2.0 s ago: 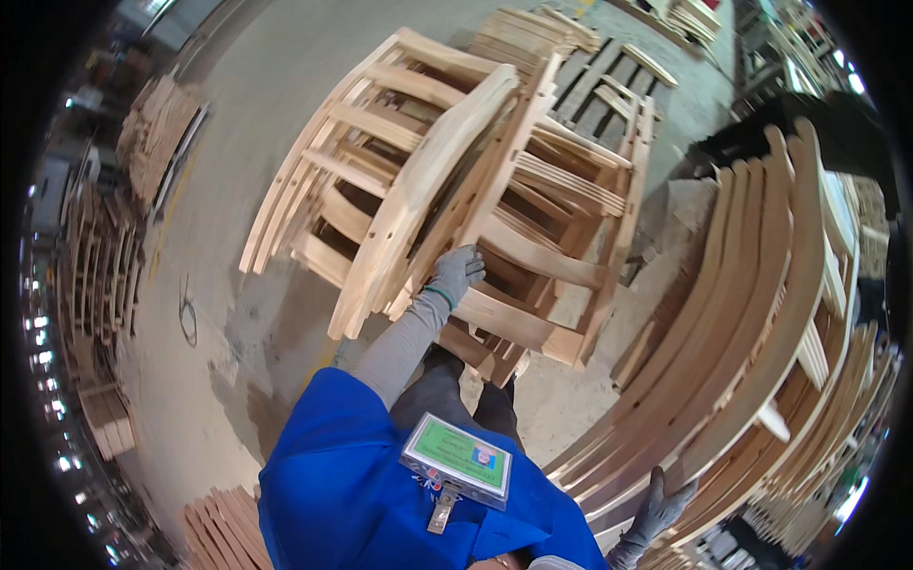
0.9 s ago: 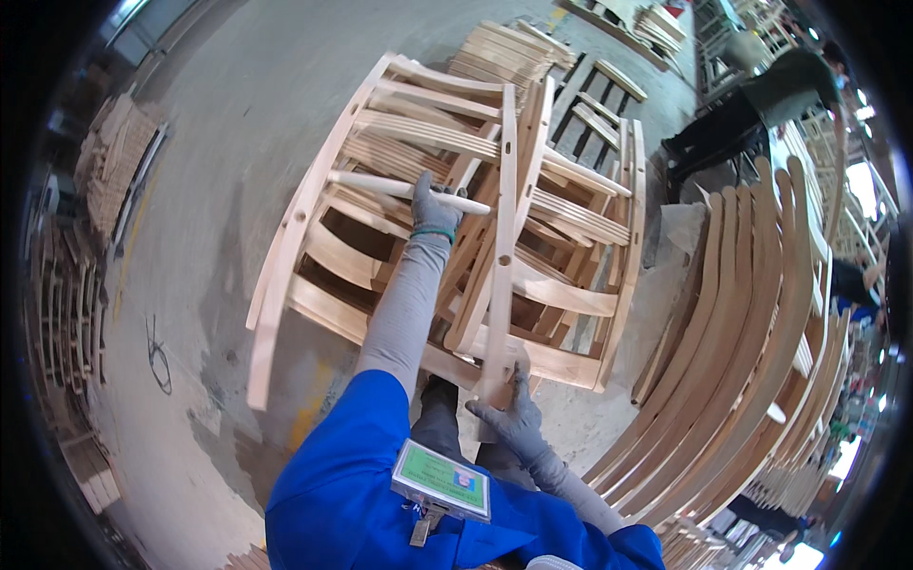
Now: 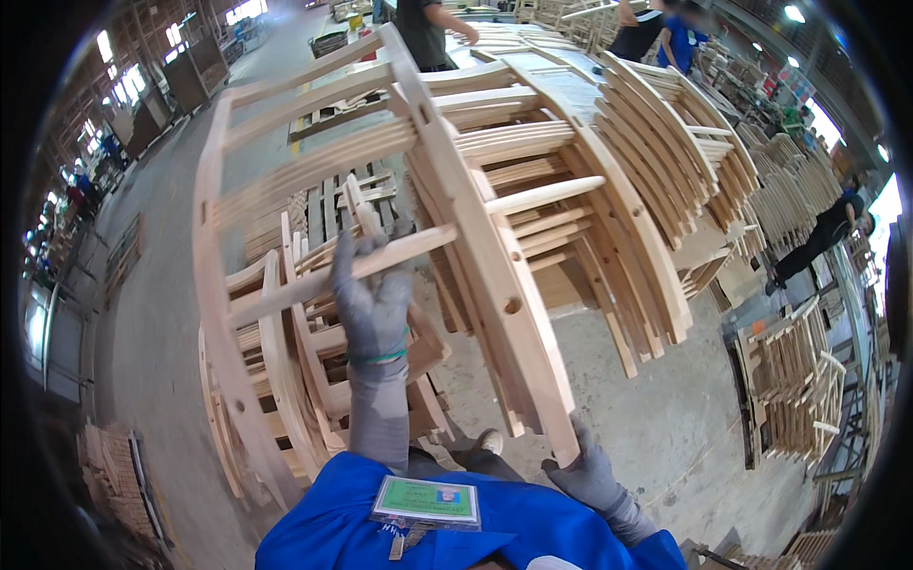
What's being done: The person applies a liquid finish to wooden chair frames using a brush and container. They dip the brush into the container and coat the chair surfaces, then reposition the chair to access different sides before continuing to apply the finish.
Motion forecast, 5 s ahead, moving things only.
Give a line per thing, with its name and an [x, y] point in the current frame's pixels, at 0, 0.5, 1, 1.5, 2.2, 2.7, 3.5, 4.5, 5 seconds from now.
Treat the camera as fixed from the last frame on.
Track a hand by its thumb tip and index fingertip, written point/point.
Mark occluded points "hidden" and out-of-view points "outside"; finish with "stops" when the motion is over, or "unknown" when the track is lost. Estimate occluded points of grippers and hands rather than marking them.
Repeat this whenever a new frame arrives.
wooden chair back frame: [325, 214] [556, 155] [582, 159] [546, 153] [540, 160] stops
glue cup with scraper blade: hidden hidden hidden [612, 233] [612, 233] [612, 233] [703, 211] [730, 269] [720, 282]
thin glue brush stick: hidden hidden hidden [638, 230] [638, 230] [622, 228] [715, 151] [720, 227] [690, 178]
left hand: [348, 235]/[357, 252] [560, 157]/[561, 161] [573, 153]/[573, 156] [555, 155]/[548, 162] [696, 247]/[682, 230] [640, 262]/[625, 265] [693, 210]/[686, 200] [726, 277]/[693, 268] [704, 301]/[689, 277]
right hand: [545, 464]/[567, 417] [671, 383]/[682, 343] [686, 314]/[690, 282] [724, 385]/[720, 377] [683, 256]/[672, 260] [627, 228]/[624, 233] [719, 149]/[714, 146] [720, 214]/[712, 219] [697, 168]/[692, 170]

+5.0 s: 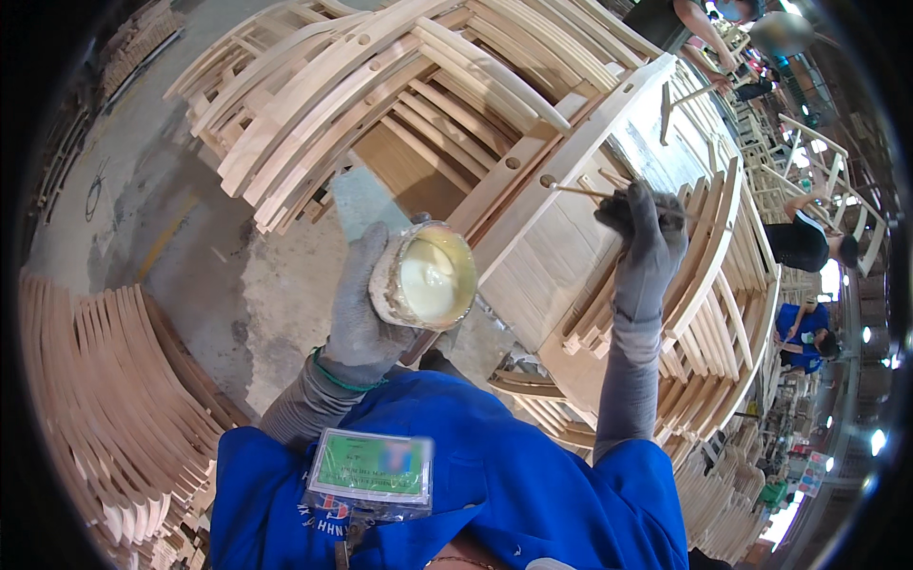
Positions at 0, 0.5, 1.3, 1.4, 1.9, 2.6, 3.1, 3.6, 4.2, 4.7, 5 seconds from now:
glue cup with scraper blade: [424, 276] [367, 274] [364, 273] [366, 268] [365, 267] [268, 208] [278, 203] [274, 195] [258, 206] [265, 210] [253, 212]
thin glue brush stick: [616, 198] [615, 179] [613, 171] [614, 184] [514, 259] [361, 132] [376, 155] [396, 61] outside outside outside
left hand: [368, 246]/[417, 222] [316, 257]/[362, 234] [329, 266]/[340, 229] [334, 261]/[343, 224] [331, 262]/[356, 212] [236, 207]/[268, 179] [241, 207]/[271, 176] [246, 199]/[273, 170] [240, 210]/[263, 185] [243, 217]/[265, 193] [224, 215]/[254, 189]
right hand: [639, 195]/[631, 192] [583, 167]/[593, 175] [584, 167]/[592, 171] [590, 181]/[596, 178] [493, 268]/[499, 246] [358, 129]/[364, 125] [391, 144]/[386, 145] [414, 33]/[399, 44] [357, 0]/[372, 3] [351, 2]/[371, 1] outside

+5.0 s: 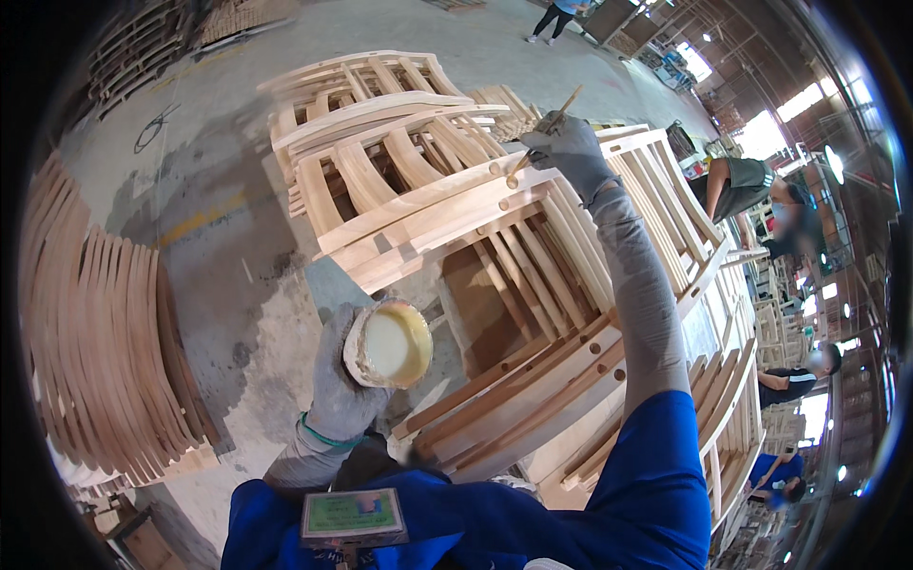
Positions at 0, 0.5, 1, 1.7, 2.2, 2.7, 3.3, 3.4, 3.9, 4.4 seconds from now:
glue cup with scraper blade: [387, 345] [453, 364] [551, 354] [533, 317] [516, 317] [514, 316] [603, 318] [614, 325] [626, 352] [631, 372]
thin glue brush stick: [548, 128] [615, 376] [636, 334] [663, 138] [633, 124] [635, 123] [709, 309] [703, 322] [663, 339] [736, 261]
left hand: [341, 324]/[379, 309] [400, 327]/[450, 311] [509, 331]/[538, 315] [493, 292]/[531, 279] [472, 296]/[509, 276] [471, 295]/[505, 273] [578, 290]/[600, 279] [590, 294]/[614, 287] [604, 323]/[627, 316] [619, 359]/[629, 337]
right hand: [525, 137]/[532, 140] [576, 392]/[582, 371] [658, 325]/[640, 320] [661, 127]/[654, 131] [622, 122]/[622, 124] [626, 122]/[627, 127] [686, 323]/[689, 307] [680, 337]/[683, 321] [694, 326]/[675, 322] [734, 254]/[728, 256]

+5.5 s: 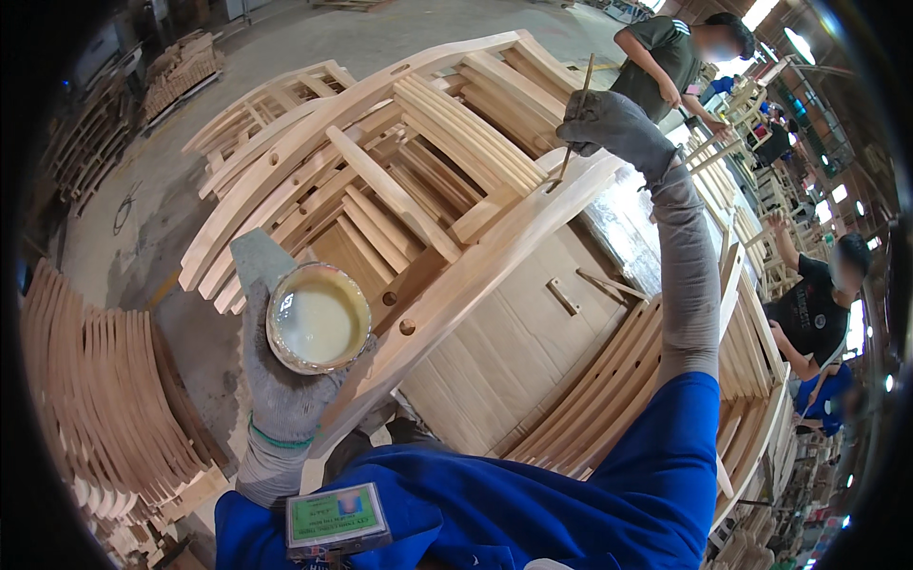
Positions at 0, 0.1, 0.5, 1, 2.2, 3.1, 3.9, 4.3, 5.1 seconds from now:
glue cup with scraper blade: [317, 318] [315, 325] [318, 333] [476, 467] [693, 467] [648, 391] [661, 389] [683, 424] [684, 427]
thin glue brush stick: [578, 121] [561, 123] [608, 140] [674, 548] [710, 524] [750, 319] [760, 342] [738, 477] [733, 499]
left hand: [253, 308]/[295, 276] [251, 314]/[292, 284] [255, 323]/[300, 288] [432, 419]/[509, 420] [693, 433]/[707, 427] [634, 366]/[653, 353] [650, 358]/[670, 354] [678, 426]/[682, 380] [678, 403]/[694, 391]
right hand: [555, 136]/[565, 134] [546, 139]/[557, 138] [615, 137]/[609, 127] [697, 558]/[710, 540] [706, 529]/[717, 524] [739, 316]/[736, 320] [751, 342]/[751, 337] [723, 474]/[734, 468] [741, 506]/[743, 498]

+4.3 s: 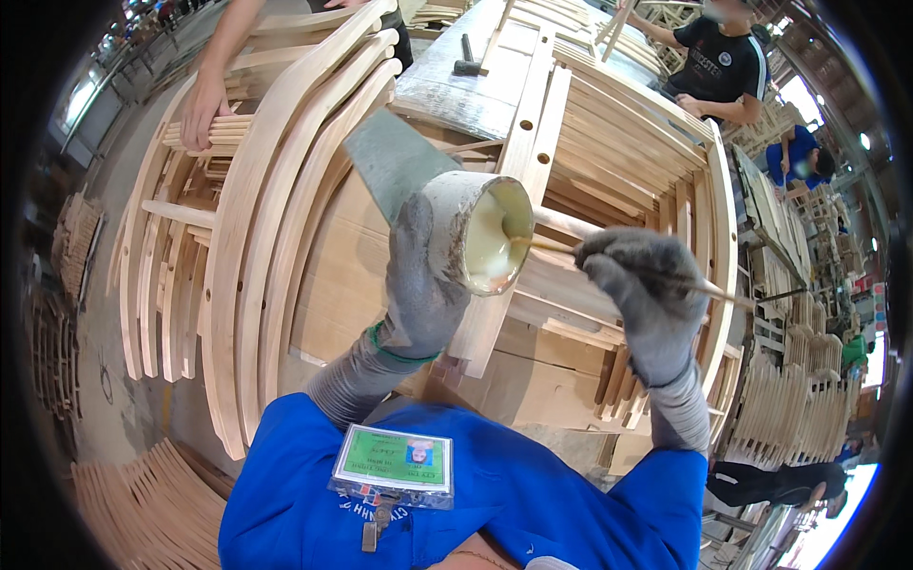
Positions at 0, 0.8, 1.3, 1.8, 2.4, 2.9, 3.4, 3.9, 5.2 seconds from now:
glue cup with scraper blade: [478, 232] [504, 237] [480, 211] [475, 210] [482, 217] [517, 248] [493, 230] [522, 220] [483, 217]
thin glue brush stick: [628, 268] [677, 307] [770, 226] [765, 217] [761, 235] [650, 286] [590, 307] [603, 323] [571, 3]
left hand: [454, 239]/[438, 183] [433, 211]/[487, 187] [431, 179]/[470, 167] [432, 184]/[454, 168] [427, 185]/[488, 174] [448, 203]/[503, 188] [415, 209]/[467, 172] [444, 190]/[498, 168] [423, 204]/[469, 178]
right hand: [591, 274]/[610, 255] [701, 313]/[700, 299] [765, 217]/[762, 221] [756, 208]/[754, 219] [767, 228]/[762, 228] [616, 291]/[641, 277] [609, 348]/[628, 335] [623, 342]/[637, 331] outside/[562, 1]

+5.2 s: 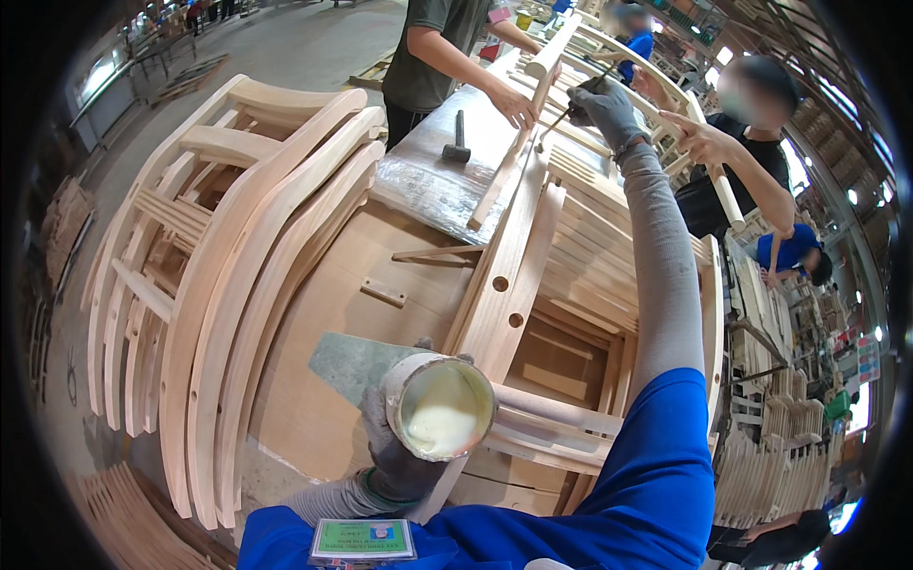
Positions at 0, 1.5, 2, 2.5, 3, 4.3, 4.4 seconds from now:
glue cup with scraper blade: [437, 406] [408, 359] [369, 419] [424, 437] [399, 372] [316, 338] [325, 334]
thin glue brush stick: [578, 100] [619, 251] [509, 528] [551, 547] [775, 310] [736, 237] [741, 232]
left hand: [370, 392]/[427, 349] [342, 363]/[382, 317] [320, 441]/[318, 361] [339, 445]/[396, 359] [340, 364]/[393, 318] [282, 339]/[314, 293] [289, 338]/[320, 291]
right hand: [566, 89]/[568, 96] [620, 235]/[615, 225] [511, 542]/[518, 546] [552, 552]/[570, 539] [789, 305]/[780, 304] [732, 226]/[738, 234] [733, 225]/[737, 233]

